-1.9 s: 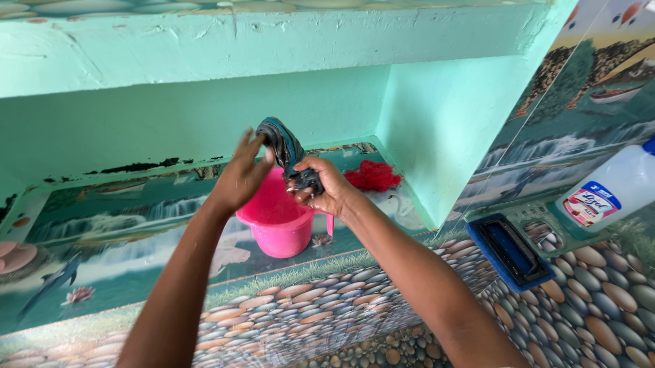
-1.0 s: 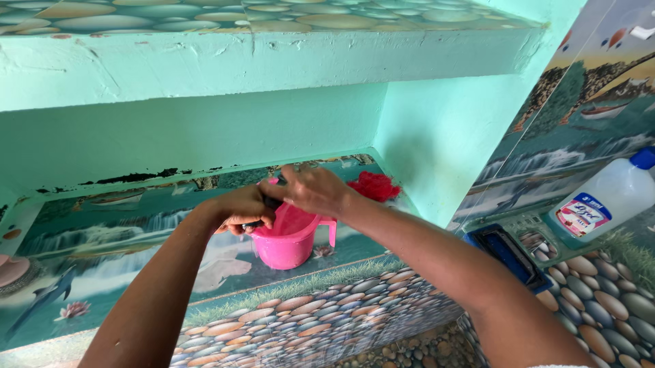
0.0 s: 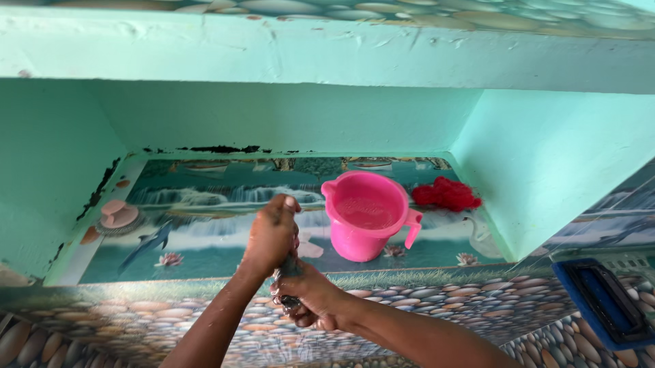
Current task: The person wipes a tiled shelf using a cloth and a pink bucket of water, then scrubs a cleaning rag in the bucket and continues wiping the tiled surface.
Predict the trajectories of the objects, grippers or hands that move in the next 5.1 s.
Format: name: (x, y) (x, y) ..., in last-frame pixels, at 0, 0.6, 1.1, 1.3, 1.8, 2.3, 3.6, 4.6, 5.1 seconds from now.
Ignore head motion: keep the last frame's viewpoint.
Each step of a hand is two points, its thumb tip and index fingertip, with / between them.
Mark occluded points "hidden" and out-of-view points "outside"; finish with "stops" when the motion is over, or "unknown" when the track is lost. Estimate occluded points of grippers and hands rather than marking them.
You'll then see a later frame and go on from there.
grey cloth: (289, 268) (238, 265) (184, 314) (174, 305) (180, 312) (204, 278) hidden (419, 140) (420, 146)
left hand: (294, 199)/(299, 211) (189, 287)/(215, 272) (160, 320)/(167, 307) (186, 328)/(188, 309) (195, 333)/(181, 333) (186, 292)/(192, 266) (337, 105)/(341, 92) (381, 67)/(380, 52) (420, 77)/(419, 64)
right hand: (276, 290)/(281, 281) (237, 301)/(241, 306) (208, 322)/(187, 290) (184, 278)/(155, 271) (184, 283)/(172, 281) (213, 271)/(216, 264) (397, 107)/(399, 102) (427, 113)/(429, 105) (459, 119)/(463, 110)

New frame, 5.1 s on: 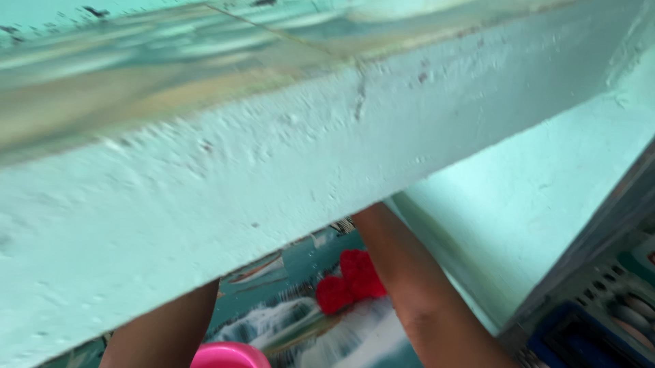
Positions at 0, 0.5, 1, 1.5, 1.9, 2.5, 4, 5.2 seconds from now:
grey cloth: (286, 223) (291, 234) (157, 292) outside outside hidden outside hidden
left hand: (244, 131)/(238, 113) (159, 124)/(142, 96) outside outside outside outside outside unknown
right hand: (327, 157)/(327, 145) (279, 170)/(278, 154) outside outside outside (16, 317)/(13, 288) outside unknown

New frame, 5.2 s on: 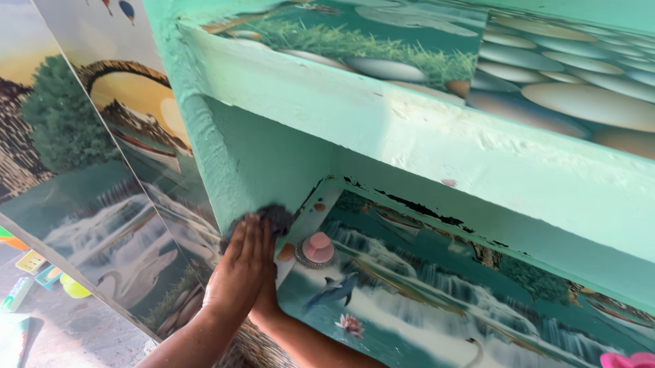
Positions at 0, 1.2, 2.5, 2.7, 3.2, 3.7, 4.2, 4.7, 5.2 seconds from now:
grey cloth: (261, 224) (408, 230) outside outside outside outside outside outside outside
left hand: (257, 257)/(265, 217) (373, 218)/(420, 201) outside outside outside outside outside outside outside
right hand: (235, 251)/(252, 220) (408, 260)/(412, 222) outside outside unknown

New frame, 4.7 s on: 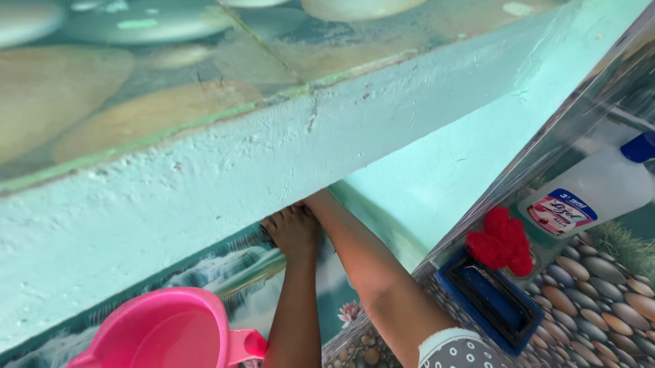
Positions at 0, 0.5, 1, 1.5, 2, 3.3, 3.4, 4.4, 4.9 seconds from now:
grey cloth: (278, 223) (293, 222) (322, 281) (250, 318) outside (218, 356) (232, 331) (242, 251) (279, 225)
pink plastic mug: (164, 335) (164, 335) (164, 335) outside outside outside stops
left hand: (305, 211)/(291, 204) (332, 256)/(310, 228) (341, 341)/(326, 294) outside/(262, 344) outside (91, 344)/(78, 310) (117, 329)/(113, 298) (238, 231)/(214, 216) (289, 250)/(270, 222)
right hand: (278, 184)/(279, 170) (307, 216)/(317, 192) (334, 274)/(365, 274) (259, 320)/(277, 297) outside/(162, 364) (319, 239)/(309, 244) (336, 219)/(329, 223) (241, 213)/(243, 193) (297, 219)/(308, 193)

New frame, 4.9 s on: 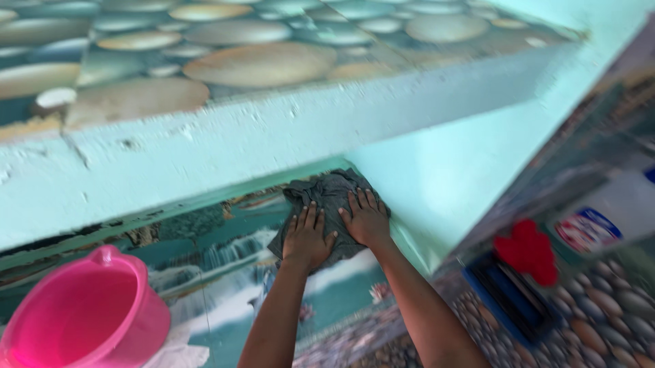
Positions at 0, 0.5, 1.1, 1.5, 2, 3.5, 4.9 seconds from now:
grey cloth: (330, 210) (350, 267) (299, 286) (275, 255) (239, 288) outside (178, 307)
pink plastic mug: (84, 315) (84, 315) (84, 315) (84, 315) (84, 315) (178, 303) (352, 243)
left hand: (334, 232)/(320, 209) (344, 300)/(337, 267) (300, 331)/(288, 294) (283, 269)/(264, 244) (249, 287)/(212, 274) (128, 358)/(138, 341) (235, 332)/(222, 297)
right hand: (342, 210)/(352, 192) (365, 271)/(387, 256) (307, 282)/(342, 263) (278, 229)/(296, 204) (206, 250)/(202, 236) (220, 274)/(223, 242) (175, 269)/(188, 242)

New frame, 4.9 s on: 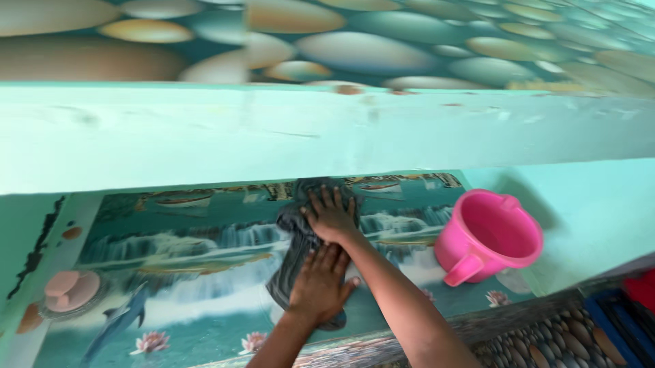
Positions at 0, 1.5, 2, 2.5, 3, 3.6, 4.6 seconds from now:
grey cloth: (307, 243) (139, 317) (141, 320) (141, 320) (176, 302) (158, 283) (58, 339)
round pink scrub brush: (71, 291) (26, 309) (74, 260) (220, 263) (376, 289) stops
left hand: (358, 279)/(344, 247) (59, 315)/(37, 301) (89, 266)/(75, 246) (216, 285)/(210, 257) (206, 264)/(175, 233) (176, 278)/(152, 252) (103, 360)/(48, 342)
right hand: (303, 211)/(311, 191) (115, 263)/(123, 245) (142, 278)/(137, 265) (223, 277)/(235, 248) (392, 303)/(403, 276) (121, 233)/(155, 205) (43, 302)/(25, 281)

